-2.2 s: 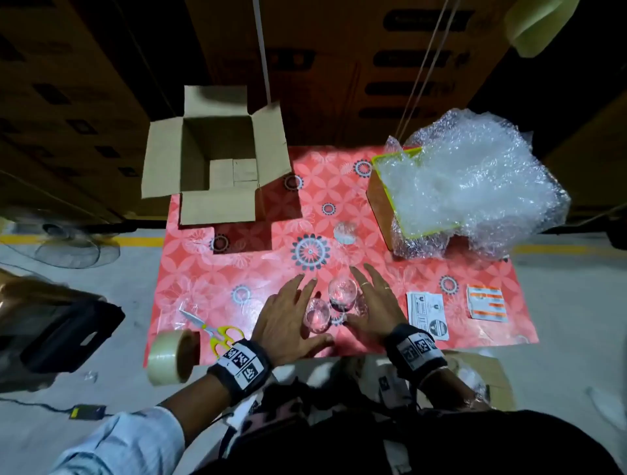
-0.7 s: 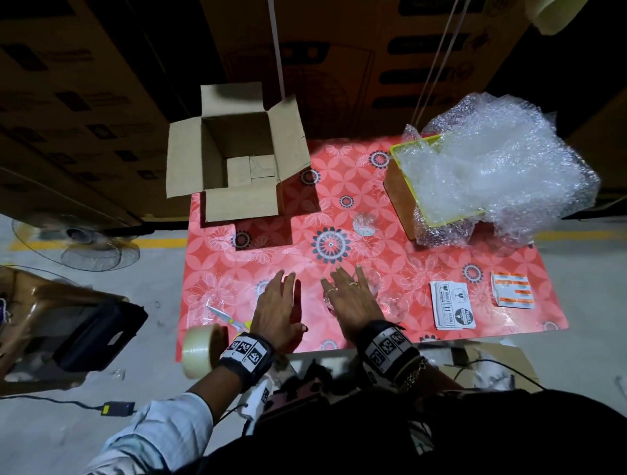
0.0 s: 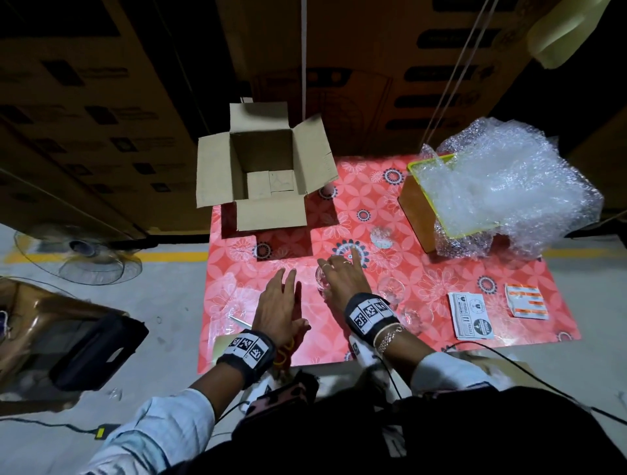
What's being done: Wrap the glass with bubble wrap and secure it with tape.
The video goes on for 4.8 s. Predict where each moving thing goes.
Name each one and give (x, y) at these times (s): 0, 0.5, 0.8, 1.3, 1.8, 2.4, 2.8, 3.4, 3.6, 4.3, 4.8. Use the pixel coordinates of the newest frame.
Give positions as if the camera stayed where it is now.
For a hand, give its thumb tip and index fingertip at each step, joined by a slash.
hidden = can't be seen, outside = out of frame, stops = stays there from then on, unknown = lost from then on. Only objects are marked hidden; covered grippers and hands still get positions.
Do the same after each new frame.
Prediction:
clear stemmed glass: (390, 290) (390, 290) (390, 302) (410, 305) (404, 305) (404, 311) (407, 309) hidden hidden hidden (449, 298)
clear stemmed glass: (411, 318) (412, 317) (413, 317) (420, 326) (425, 316) (427, 308) (431, 307) stops
small bubble wrap piece: hidden hidden hidden hidden hidden hidden hidden hidden (469, 198) (493, 193) (488, 207)
left hand: (309, 321)/(290, 268) (332, 314)/(322, 265) (377, 305)/(395, 270) (402, 312)/(422, 288) (396, 308)/(413, 284) (406, 327)/(408, 293) (414, 329)/(408, 281) (465, 240)/(448, 205) (468, 227)/(443, 196) (484, 195)/(457, 187) (453, 199)/(436, 161)
right hand: (325, 289)/(320, 258) (366, 304)/(371, 266) (405, 335)/(422, 298) (414, 336)/(434, 310) (418, 324)/(439, 299) (418, 325)/(431, 289) (434, 328)/(452, 289) (494, 238)/(501, 209) (485, 225)/(491, 199) (526, 187)/(522, 184) (514, 219)/(513, 203)

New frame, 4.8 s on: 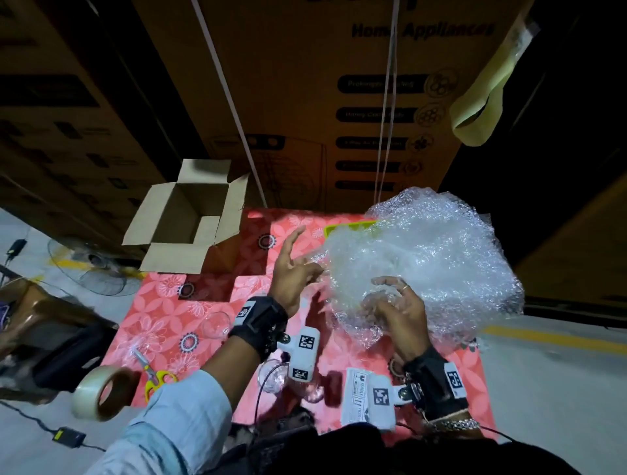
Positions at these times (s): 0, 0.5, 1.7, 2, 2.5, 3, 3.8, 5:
small bubble wrap piece: (351, 284) (238, 309) (202, 322) (219, 319) (208, 325) stops
left hand: (321, 270)/(308, 230) (232, 309)/(227, 272) (183, 329)/(176, 317) (215, 318)/(211, 288) (205, 337)/(203, 314) (196, 338)/(199, 307) (196, 323)/(189, 307) (196, 323)/(192, 308)
right hand: (374, 301)/(375, 283) (247, 323)/(271, 282) (234, 312)/(233, 297) (239, 324)/(239, 300) (234, 345)/(220, 325) (231, 345)/(219, 323) (216, 349)/(209, 330) (232, 329)/(234, 300)

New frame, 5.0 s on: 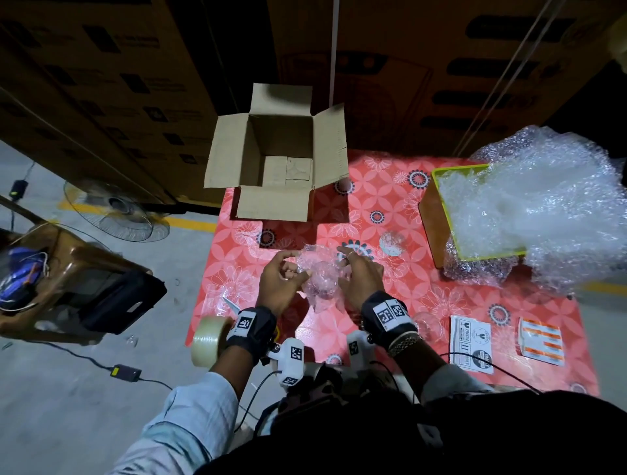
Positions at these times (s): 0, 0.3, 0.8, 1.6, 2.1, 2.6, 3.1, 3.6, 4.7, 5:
left hand: (306, 273)/(299, 257) (313, 274)/(303, 258) (297, 277)/(295, 254) (312, 271)/(302, 264) (309, 269)/(305, 267) (314, 279)/(297, 262) (316, 271)/(300, 265) (294, 273)/(302, 282) (306, 281)/(309, 275) (307, 282)/(309, 274)
right hand: (343, 279)/(340, 249) (339, 277)/(331, 268) (323, 290)/(329, 281) (328, 302)/(327, 283) (323, 296)/(325, 282) (346, 290)/(348, 260) (326, 302)/(328, 284) (323, 308)/(314, 296) (321, 296)/(323, 285) (320, 286)/(327, 271)

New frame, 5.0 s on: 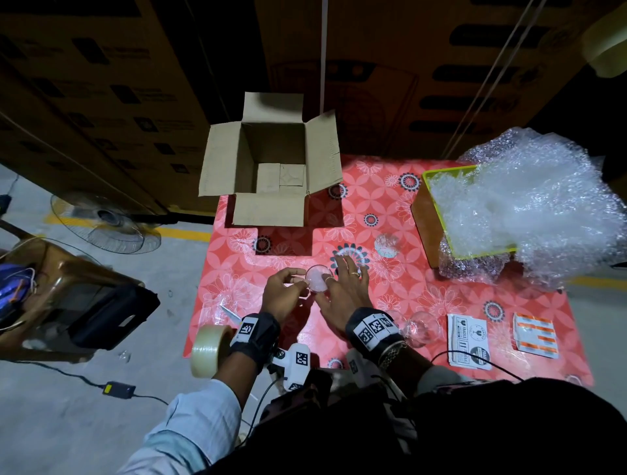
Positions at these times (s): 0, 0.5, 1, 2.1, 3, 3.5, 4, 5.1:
large bubble wrap sheet: hidden hidden hidden hidden (564, 212) (537, 209) (585, 208) (436, 265)
left hand: (305, 286)/(308, 278) (308, 289)/(311, 277) (301, 301)/(305, 285) (301, 301)/(308, 281) (515, 242)/(517, 210) (538, 240)/(531, 214) (572, 228)/(548, 204) (393, 221)/(376, 208)
right hand: (319, 290)/(325, 274) (321, 294)/(328, 282) (328, 297)/(333, 282) (332, 303)/(333, 282) (582, 242)/(586, 225) (601, 211)/(619, 204) outside (495, 260)/(481, 237)

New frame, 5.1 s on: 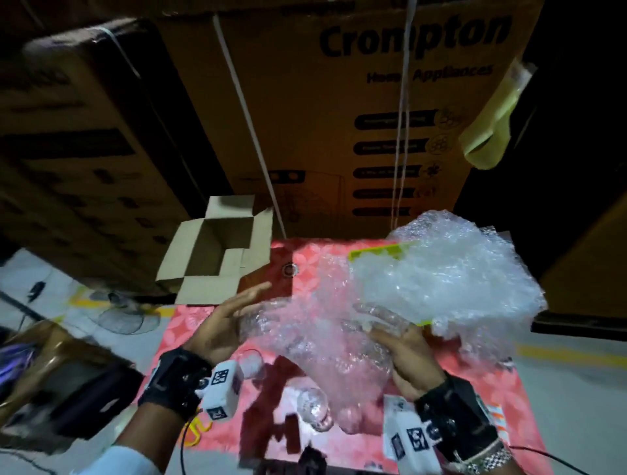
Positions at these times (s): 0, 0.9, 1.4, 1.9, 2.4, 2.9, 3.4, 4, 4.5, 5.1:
clear stemmed glass: (249, 364) (249, 364) (249, 364) (249, 364) (248, 360) (280, 326) (221, 342) (242, 376) (245, 365) (257, 380)
small bubble wrap piece: (249, 363) (249, 363) (249, 363) (249, 363) (246, 358) (279, 326) (218, 340) (239, 375) (241, 364) (253, 379)
large bubble wrap sheet: (318, 338) (204, 392) (194, 379) (205, 376) (197, 370) (220, 346) (223, 364) (229, 369) (222, 371) (230, 371)
left hand: (262, 298)/(273, 287) (161, 379)/(164, 353) (149, 364)/(143, 327) (160, 368)/(152, 352) (144, 367)/(139, 352) (177, 359)/(164, 335) (194, 390)/(173, 348) (200, 412)/(185, 375) (226, 426)/(199, 389) (212, 427)/(197, 390)
right hand: (361, 332)/(360, 310) (243, 392)/(248, 389) (241, 374)/(245, 370) (258, 410)/(269, 371) (238, 379)/(250, 365) (260, 337)/(288, 320) (210, 358)/(232, 325) (242, 387)/(251, 356) (262, 377)/(244, 346) (262, 399)/(260, 366)

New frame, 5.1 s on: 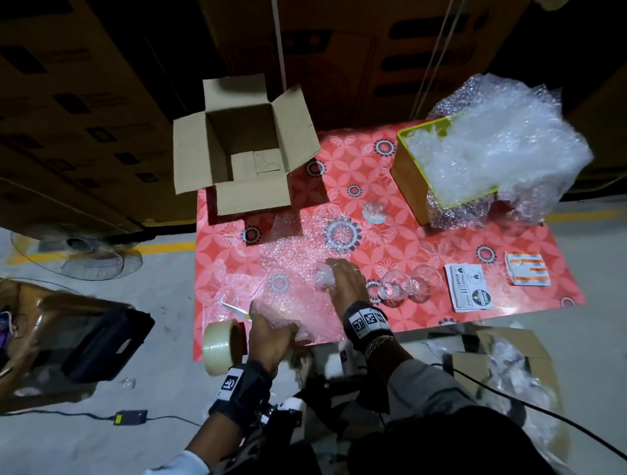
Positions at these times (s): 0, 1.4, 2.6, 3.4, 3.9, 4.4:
clear stemmed glass: (326, 277) (333, 280) (334, 267) (325, 264) (321, 258) (319, 243)
small bubble wrap piece: (323, 277) (329, 279) (331, 268) (321, 264) (319, 258) (317, 243)
large bubble wrap sheet: (297, 274) (308, 259) (302, 251) (295, 255) (301, 249) (297, 245)
left hand: (303, 325)/(264, 299) (294, 292)/(283, 266) (318, 289)/(329, 263) (327, 283)/(315, 262) (324, 269)/(314, 245) (317, 252)/(313, 231)
right hand: (335, 293)/(326, 264) (359, 294)/(350, 289) (349, 273)/(340, 262) (351, 280)/(342, 267) (346, 279)/(335, 263) (342, 284)/(333, 250)

